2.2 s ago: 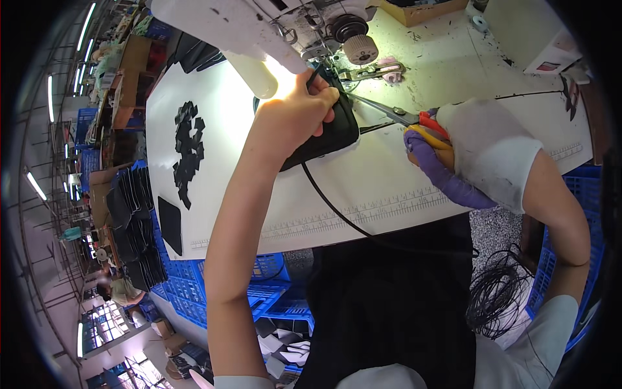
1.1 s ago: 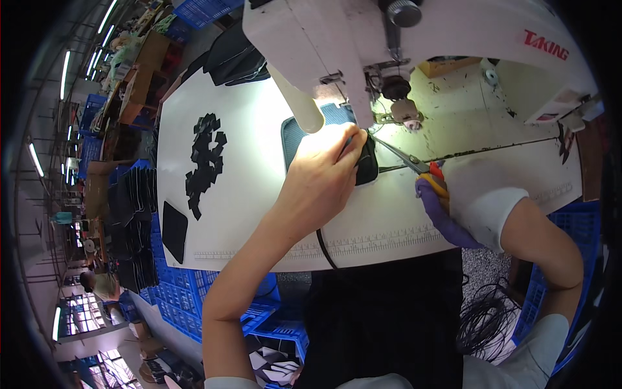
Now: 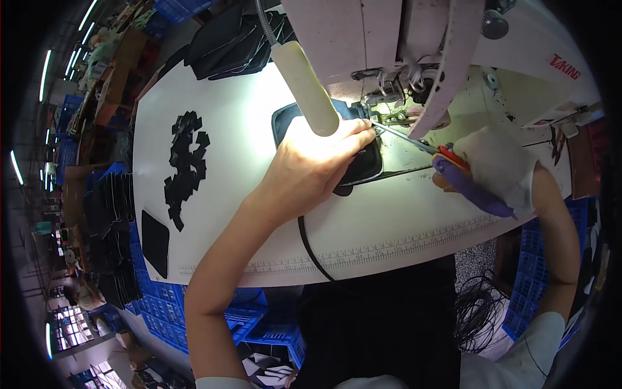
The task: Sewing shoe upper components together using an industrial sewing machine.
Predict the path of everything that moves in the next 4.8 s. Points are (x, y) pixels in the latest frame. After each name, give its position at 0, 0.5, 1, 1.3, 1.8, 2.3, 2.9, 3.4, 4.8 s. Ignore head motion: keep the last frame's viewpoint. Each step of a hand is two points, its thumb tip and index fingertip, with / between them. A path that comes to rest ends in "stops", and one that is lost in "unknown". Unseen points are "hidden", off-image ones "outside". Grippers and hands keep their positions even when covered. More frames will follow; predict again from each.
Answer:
scissors with purple-wrapped handles: (445, 162) (446, 176) (447, 173) (458, 183) (506, 185) (517, 149) stops
black rounded fabric panel: (328, 145) (327, 142) (327, 140) (323, 124) (313, 107) (301, 177) (309, 180) (307, 198) (214, 31)
black rounded fabric panel: (155, 243) (155, 243) (155, 243) (155, 243) (155, 243) (155, 243) (155, 243) (155, 243) (162, 229)
long black piping strip: (307, 247) (309, 248) (309, 243) (305, 241) (307, 236) (302, 252) (427, 221) (378, 222) (391, 188)
left hand: (348, 159)/(370, 139) (344, 159)/(372, 144) (338, 159)/(366, 133) (330, 151)/(361, 126) (324, 143)/(347, 116) (324, 230)/(350, 210) (284, 175)/(261, 139) (265, 187)/(252, 160) (153, 228)/(144, 225)
right hand: (445, 177)/(474, 186) (442, 183)/(461, 200) (449, 184)/(470, 190) (456, 194)/(471, 197) (502, 200)/(511, 187) (406, 243)/(424, 225) (411, 254)/(412, 253) (374, 248)/(359, 241) (401, 227)/(387, 221)

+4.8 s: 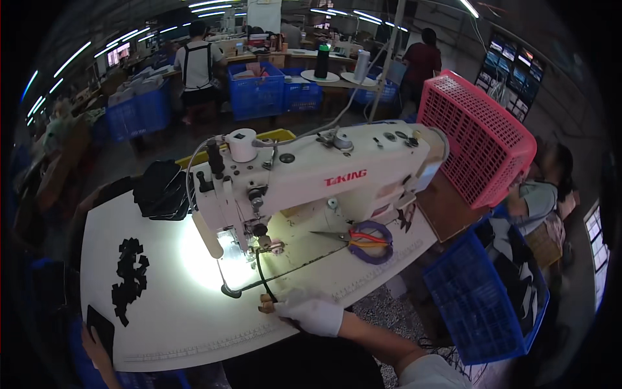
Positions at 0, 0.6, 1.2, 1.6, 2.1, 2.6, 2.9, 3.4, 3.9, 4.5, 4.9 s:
black rounded fabric panel: (100, 333) (129, 362) (225, 302) (219, 288) (219, 264) (217, 259) (217, 260) (217, 260) (220, 259) (217, 250) (213, 243)
long black piping strip: (268, 290) (268, 292) (276, 298) (275, 293) (276, 293) (279, 294) (275, 291) (273, 306) (269, 306) (266, 300) (263, 298)
left hand: (92, 330)/(83, 324) (104, 345)/(103, 337) (235, 282)/(235, 275) (234, 291)/(240, 273) (241, 279)/(246, 262) (241, 275)/(246, 254) (239, 276)/(244, 259) (239, 278)/(244, 263) (239, 278)/(248, 262) (232, 271)/(242, 260) (229, 260)/(236, 250)
right hand: (282, 313)/(271, 311) (282, 311)/(285, 315) (286, 313)/(272, 305) (287, 318)/(268, 302) (285, 314)/(272, 301) (287, 318)/(276, 306) (277, 301)/(267, 290) (267, 302)/(263, 299) (264, 291)/(264, 287) (265, 289)/(260, 280) (258, 290)/(248, 273)

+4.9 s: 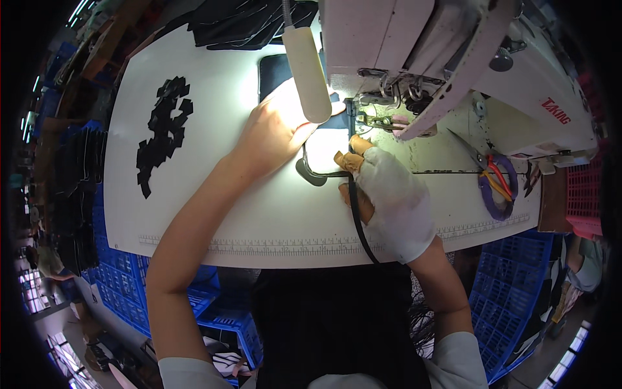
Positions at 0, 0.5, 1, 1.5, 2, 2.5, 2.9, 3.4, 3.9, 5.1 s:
black rounded fabric panel: (304, 91) (306, 90) (302, 90) (301, 93) (299, 115) (307, 142) (318, 152) (308, 145) (307, 108) (300, 93)
long black piping strip: (354, 199) (363, 197) (430, 166) (430, 168) (426, 169) (445, 155) (440, 162) (358, 221) (351, 211) (426, 162)
left hand: (320, 122)/(335, 110) (318, 106)/(336, 104) (318, 100)/(346, 111) (321, 102)/(345, 114) (327, 109)/(348, 113) (333, 134)/(339, 135) (352, 150)/(359, 134) (331, 183)/(349, 172) (312, 143)/(329, 133) (316, 97)/(343, 112)
right hand: (351, 184)/(347, 154) (349, 177)/(347, 148) (375, 129)/(380, 115) (375, 130)/(380, 114) (374, 125)/(377, 111) (383, 119)/(381, 105) (375, 129)/(371, 111) (358, 215)/(355, 195) (360, 190)/(358, 172) (378, 127)/(378, 114)

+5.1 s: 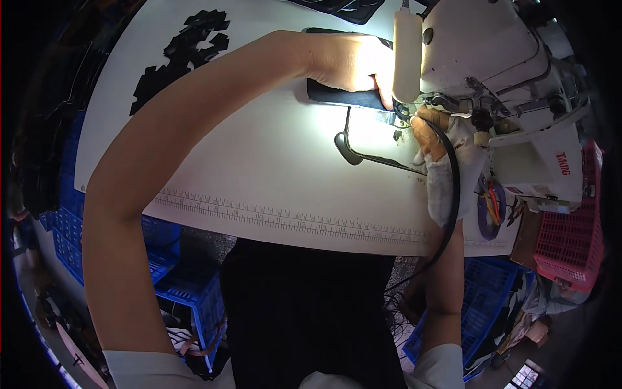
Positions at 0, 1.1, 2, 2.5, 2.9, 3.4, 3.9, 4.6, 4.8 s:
black rounded fabric panel: (352, 70) (344, 121) (350, 120) (353, 90) (357, 68) (357, 69) (356, 65) (344, 108) (346, 112)
long black piping strip: (454, 170) (480, 165) (378, 209) (373, 208) (369, 201) (456, 174) (460, 173) (469, 166) (471, 169)
left hand: (368, 79)/(386, 103) (373, 124)/(373, 126) (368, 165)/(383, 155) (350, 118)/(377, 110) (358, 95)/(380, 88) (355, 80)/(380, 97) (367, 75)/(391, 101) (361, 112)/(381, 117) (361, 117)/(384, 120)
right hand: (422, 127)/(421, 115) (417, 125)/(417, 111) (382, 193)/(391, 166) (381, 180)/(388, 159) (378, 186)/(379, 175) (432, 118)/(427, 108) (426, 123)/(424, 115) (434, 127)/(431, 112) (428, 125)/(425, 108)

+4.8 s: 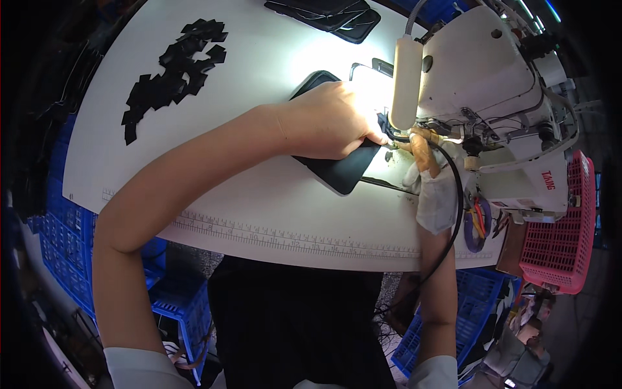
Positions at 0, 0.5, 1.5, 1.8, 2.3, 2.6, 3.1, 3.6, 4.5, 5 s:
black rounded fabric panel: (338, 131) (337, 138) (332, 137) (333, 136) (339, 151) (339, 148) (328, 127) (331, 152) (345, 114) (350, 94)
long black piping strip: (459, 188) (420, 199) (411, 209) (444, 192) (453, 193) (412, 208) (398, 218) (402, 266) (374, 226) (383, 213)
left hand: (353, 137)/(375, 140) (356, 145)/(376, 144) (344, 146)/(387, 141) (348, 144)/(380, 136) (367, 153)/(367, 152) (359, 155)/(379, 148) (337, 154)/(360, 145) (350, 156)/(370, 138) (368, 131)/(376, 111) (370, 104)/(378, 84)
right hand: (419, 146)/(415, 129) (422, 185)/(416, 166) (399, 168)/(403, 146) (412, 153)/(411, 140) (415, 149)/(409, 133) (394, 169)/(398, 146) (378, 194)/(381, 168) (389, 255)/(392, 246) (369, 217)/(370, 196) (375, 199)/(376, 179)

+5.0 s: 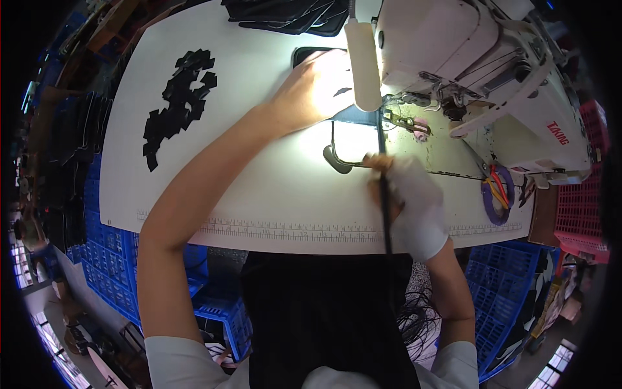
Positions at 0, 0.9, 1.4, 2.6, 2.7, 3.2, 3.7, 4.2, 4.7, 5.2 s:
black rounded fabric panel: (336, 87) (328, 91) (329, 117) (333, 136) (336, 128) (334, 89) (334, 82) (335, 83) (324, 111) (333, 135)
long black piping strip: (385, 194) (451, 166) (465, 165) (376, 214) (375, 213) (372, 207) (404, 186) (448, 171) (464, 163) (464, 159)
left hand: (358, 91)/(361, 70) (353, 99)/(372, 104) (352, 110)/(374, 119) (353, 174)/(373, 162) (349, 166)/(370, 157) (330, 121)/(350, 110) (348, 99)/(362, 103) (340, 95)/(371, 110) (343, 111)/(373, 118) (357, 138)/(361, 136)
right hand: (376, 182)/(372, 163) (411, 118)/(406, 109) (429, 115)/(419, 105) (369, 207)/(368, 177) (373, 203)/(370, 173) (371, 187)/(370, 154) (390, 153)/(389, 135) (413, 120)/(408, 115) (415, 120)/(415, 110) (414, 117)/(412, 103)

